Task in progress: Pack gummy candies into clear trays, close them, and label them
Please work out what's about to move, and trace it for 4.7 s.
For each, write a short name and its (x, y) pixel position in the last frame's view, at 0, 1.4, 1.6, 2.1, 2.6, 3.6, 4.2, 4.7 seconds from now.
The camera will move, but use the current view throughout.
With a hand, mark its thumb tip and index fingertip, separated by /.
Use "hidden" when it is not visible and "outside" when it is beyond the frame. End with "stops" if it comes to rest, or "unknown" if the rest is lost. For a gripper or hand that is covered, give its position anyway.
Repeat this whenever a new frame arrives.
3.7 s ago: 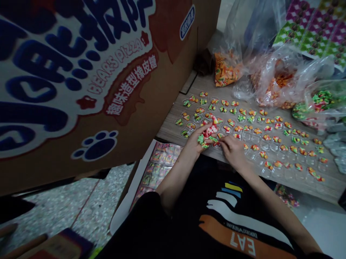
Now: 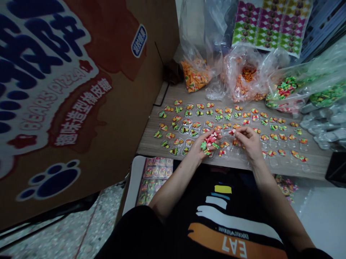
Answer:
handful of red and green gummies: (210, 143) (223, 144) (220, 141) (219, 141) (221, 142) (221, 144) (225, 148) (218, 144)
red and white gummy: hidden (230, 134) (244, 128) (239, 134) hidden hidden hidden hidden
red and white gummy: hidden hidden hidden hidden hidden hidden (233, 140) (236, 151)
left hand: (216, 131)/(221, 129) (229, 129)/(233, 129) (226, 128)/(232, 128) (225, 129)/(230, 127) (226, 131)/(232, 126) (229, 128)/(233, 129) (235, 137)/(239, 138) (226, 134)/(233, 129)
right hand: (233, 132)/(235, 133) (232, 132)/(231, 133) (245, 129)/(245, 128) (239, 133)/(238, 136) (238, 134)/(236, 134) (236, 144)/(233, 144) (235, 139)/(234, 137) (239, 153)/(235, 152)

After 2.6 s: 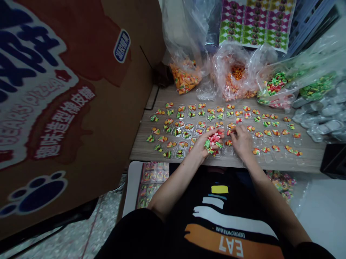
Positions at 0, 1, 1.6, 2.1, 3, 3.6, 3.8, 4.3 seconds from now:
handful of red and green gummies: (214, 142) (214, 144) (218, 148) (211, 144) (213, 153) (215, 153) (216, 153) (214, 150)
red and white gummy: hidden hidden (225, 139) (229, 150) (228, 153) (228, 153) (228, 153) hidden
left hand: (218, 131)/(224, 125) (220, 128)/(225, 128) (227, 136)/(232, 137) (218, 133)/(225, 128) (222, 142)/(228, 140) (225, 143)/(230, 143) (226, 142)/(229, 142) (222, 140)/(226, 140)
right hand: (232, 132)/(230, 133) (230, 143)/(227, 143) (226, 138)/(226, 136) (232, 152)/(229, 151) (233, 140)/(230, 140) (237, 141)/(233, 140) (239, 141)/(235, 141) (227, 144)/(223, 145)

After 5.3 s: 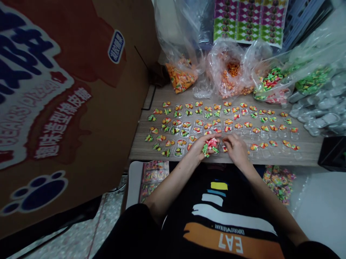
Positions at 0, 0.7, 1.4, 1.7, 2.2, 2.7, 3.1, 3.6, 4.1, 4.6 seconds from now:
handful of red and green gummies: (211, 146) (210, 146) (209, 146) (209, 146) (211, 141) (217, 140) (215, 140) (220, 136) (225, 134) (232, 134)
left hand: (217, 135)/(223, 132) (217, 134)/(222, 131) (215, 134)/(221, 131) (214, 134)/(220, 130) (217, 128)/(221, 125) (221, 130)/(227, 127) (220, 131)/(225, 127) (223, 126)/(231, 121) (230, 124)/(232, 121) (236, 122)/(242, 120)
right hand: (226, 141)/(223, 143) (226, 140)/(222, 140) (225, 140)/(222, 141) (224, 140)/(222, 140) (222, 139)/(222, 140) (240, 142)/(243, 142) (240, 133)/(241, 134) (233, 137)/(230, 139) (233, 131)/(228, 129) (242, 125)/(239, 125)

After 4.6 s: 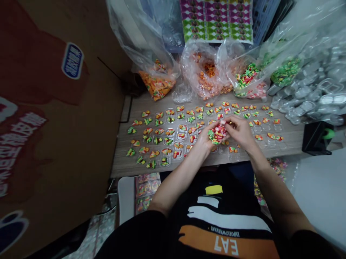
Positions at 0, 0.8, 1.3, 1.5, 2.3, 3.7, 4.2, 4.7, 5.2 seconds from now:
handful of red and green gummies: (217, 135) (212, 135) (212, 135) (214, 136) (208, 136) (216, 138) (216, 140) (212, 139) (211, 138)
red and white gummy: (223, 122) (233, 128) hidden hidden hidden hidden hidden hidden hidden
red and white gummy: hidden hidden hidden hidden hidden hidden (224, 135) (233, 157) (231, 150)
left hand: (220, 122)/(224, 119) (212, 126)/(217, 121) (214, 125)/(221, 119) (215, 125)/(223, 120) (207, 126)/(214, 121) (218, 127)/(225, 121) (219, 128)/(227, 122) (212, 129)/(218, 122) (210, 129)/(216, 122)
right hand: (225, 125)/(221, 125) (236, 129)/(232, 128) (224, 134)/(220, 133) (219, 134)/(216, 134) (229, 152)/(224, 151) (228, 140)/(224, 138) (226, 135)/(227, 136) (234, 159)/(231, 159) (235, 153)/(229, 153)

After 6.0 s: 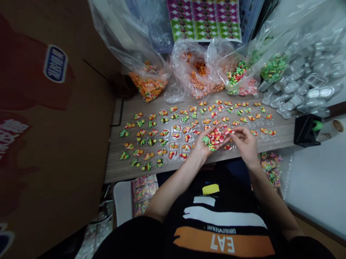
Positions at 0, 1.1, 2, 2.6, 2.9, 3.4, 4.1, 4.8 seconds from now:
handful of red and green gummies: (215, 139) (220, 139) (217, 136) (220, 139) (225, 139) (222, 138) (222, 137) (227, 138)
red and white gummy: hidden hidden hidden hidden (236, 129) (248, 125) (243, 127) hidden
left hand: (215, 129)/(222, 122) (222, 128)/(230, 123) (219, 127)/(225, 122) (223, 127)/(231, 123) (226, 131)/(230, 125) (223, 130)/(227, 126) (222, 128)/(227, 125) (229, 127)/(236, 126)
right hand: (231, 134)/(232, 132) (235, 139)/(233, 139) (239, 128)/(238, 130) (227, 133)/(230, 133) (235, 130)/(237, 132) (249, 125)/(249, 126) (245, 127)/(243, 129) (255, 122)/(258, 123)

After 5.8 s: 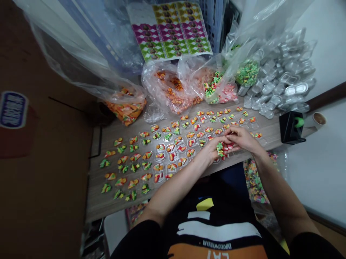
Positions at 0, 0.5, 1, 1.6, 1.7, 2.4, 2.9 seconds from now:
handful of red and green gummies: (224, 149) (223, 140) stops
red and white gummy: hidden (231, 130) (247, 125) (244, 128) (244, 128) hidden hidden
left hand: (231, 138)/(235, 132) (224, 128)/(233, 126) (224, 131)/(232, 126) (223, 130)/(231, 126) (224, 130)/(231, 126) (225, 126)/(237, 125) (223, 129)/(232, 127)
right hand: (226, 138)/(224, 138) (230, 133)/(231, 133) (246, 125)/(248, 126) (247, 127)/(245, 127) (247, 128)/(245, 128) (234, 137)/(230, 138) (256, 123)/(257, 124)

